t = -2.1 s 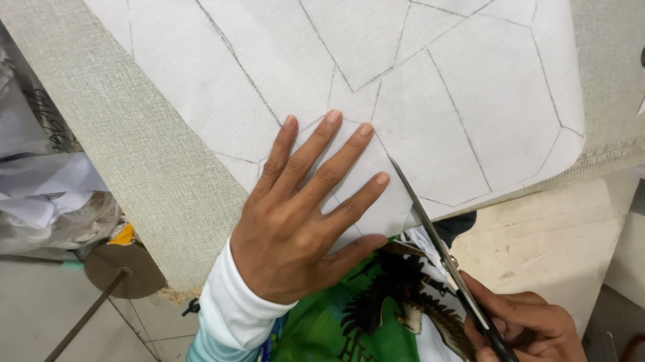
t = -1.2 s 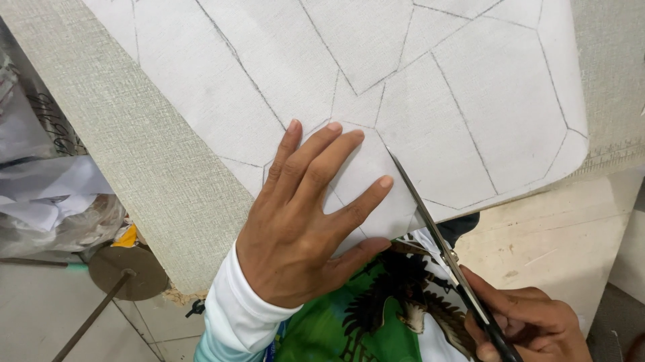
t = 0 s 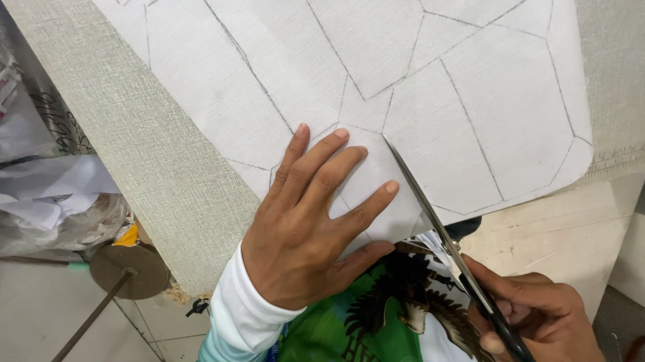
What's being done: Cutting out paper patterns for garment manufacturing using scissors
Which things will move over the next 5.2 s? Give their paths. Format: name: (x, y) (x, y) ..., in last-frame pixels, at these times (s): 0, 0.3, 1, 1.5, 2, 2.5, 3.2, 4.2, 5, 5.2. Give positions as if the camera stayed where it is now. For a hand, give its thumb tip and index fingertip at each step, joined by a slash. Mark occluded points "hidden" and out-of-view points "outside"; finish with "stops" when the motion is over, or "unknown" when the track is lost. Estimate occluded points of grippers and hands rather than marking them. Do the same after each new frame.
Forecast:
black-handled scissors: (456, 257) (457, 256) (459, 253) (458, 248) (485, 255) (474, 254) (456, 253) (443, 263) (450, 263) (443, 259)
large white pattern sheet with pencil outlines: (384, 76) (384, 75) (385, 77) (387, 73) (387, 71) (407, 64) (357, 92) (353, 100) (351, 105) (351, 105)
left hand: (400, 238)/(393, 189) (400, 238)/(392, 188) (401, 243)/(394, 190) (404, 246)/(393, 192) (394, 196)/(386, 77) (335, 257)/(348, 123) (307, 261)/(290, 186) (286, 264)/(288, 199) (289, 263)/(291, 194) (288, 262)/(291, 192)
right hand: (478, 337)/(467, 254) (480, 337)/(470, 253) (481, 338)/(474, 252) (484, 326)/(470, 251) (519, 320)/(501, 259) unknown

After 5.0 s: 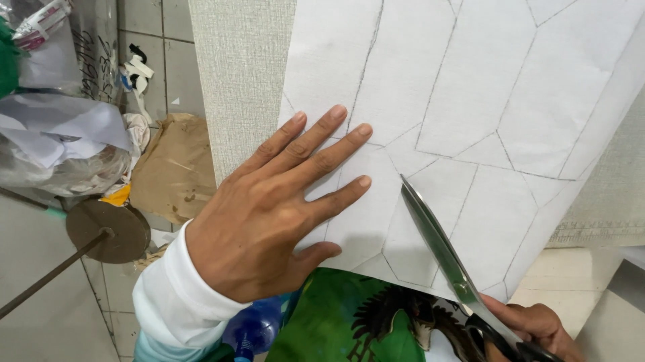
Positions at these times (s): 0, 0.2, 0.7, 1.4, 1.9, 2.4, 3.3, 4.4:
black-handled scissors: (465, 293) (461, 287) (462, 288) (461, 292) (461, 286) (460, 282) (456, 282) (457, 269)
right hand: (541, 335)/(484, 296) (540, 346)/(480, 293) (530, 354)/(488, 298) outside/(482, 303) (517, 355)/(486, 296) (522, 361)/(492, 297) (510, 355)/(480, 296) (513, 351)/(486, 282)

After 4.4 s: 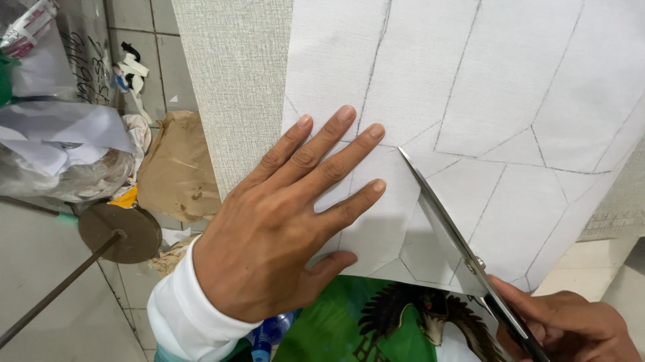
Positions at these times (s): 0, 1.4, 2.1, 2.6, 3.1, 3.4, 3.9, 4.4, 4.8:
black-handled scissors: (476, 267) outside outside outside (575, 216) (635, 261) outside outside outside
left hand: (352, 260)/(383, 193) (213, 262)/(177, 235) unknown
right hand: (540, 354)/(507, 280) outside outside outside/(603, 263) (569, 227)/(538, 218) (627, 266)/(564, 264) outside outside outside

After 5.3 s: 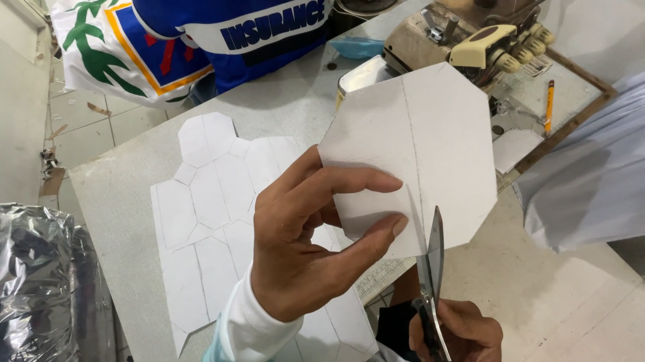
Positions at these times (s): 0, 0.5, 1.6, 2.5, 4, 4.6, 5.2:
black-handled scissors: (429, 298) (429, 304) (433, 308) (429, 310) (432, 313) (428, 308) (431, 305)
white cut-out pattern piece: (408, 159) (415, 163) (417, 167) (417, 177) (427, 183) (431, 185) (432, 190)
left hand: (404, 217)/(389, 181) (408, 221)/(391, 188) (410, 230)/(393, 195) (409, 241)/(393, 206) (417, 246)/(401, 212) (418, 252)/(400, 213) (421, 256)/(406, 220)
right hand: (447, 357)/(439, 296) (439, 350)/(439, 305) (439, 309)/(430, 359) (433, 299)/(433, 356) (436, 301)/outside (437, 296)/(427, 361) (432, 298)/(429, 361)

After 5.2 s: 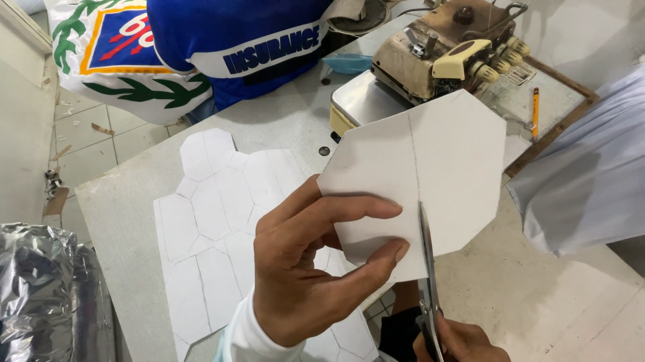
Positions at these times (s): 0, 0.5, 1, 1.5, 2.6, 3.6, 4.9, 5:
white cut-out pattern piece: (412, 182) (416, 182) (394, 197) (402, 211) (406, 215) (401, 223) (406, 230) (407, 235)
left hand: (406, 243)/(389, 209) (409, 240)/(391, 206) (378, 212)/(352, 171) (393, 225)/(368, 179) (394, 231)/(368, 181) (393, 239)/(366, 190) (397, 246)/(373, 195) (399, 250)/(373, 198)
right hand: (429, 297)/(429, 360) (422, 292)/(422, 347) (395, 316)/(398, 302) (422, 325)/(419, 326) (432, 324)/(420, 333) (425, 313)/(415, 347) (408, 319)/(401, 349) (408, 323)/(403, 354)

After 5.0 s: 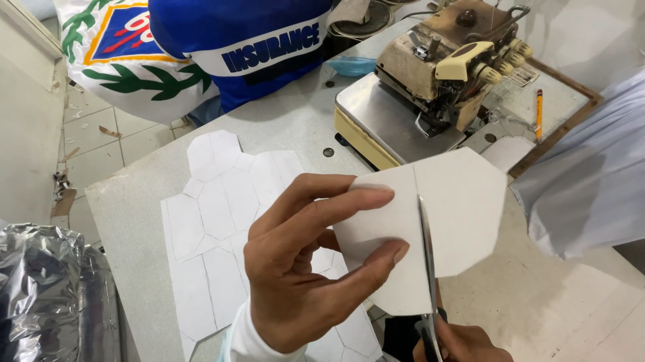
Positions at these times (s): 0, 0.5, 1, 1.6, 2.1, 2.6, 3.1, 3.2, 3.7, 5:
black-handled scissors: (432, 310) (433, 313) (433, 313) (435, 313) (436, 309) (430, 304) (397, 324) (377, 321) (344, 259) (352, 223)
white cut-out pattern piece: (409, 227) (409, 236) (409, 237) (411, 242) (409, 244) (400, 241) (377, 242) (363, 237) (175, 188) (280, 169)
left hand: (402, 243)/(377, 191) (404, 248)/(382, 197) (405, 248)/(381, 197) (408, 252)/(388, 202) (409, 252)/(393, 203) (405, 252)/(385, 200) (387, 250)/(365, 197) (377, 245)/(353, 194) (187, 163)/(120, 128) (271, 164)/(258, 119)

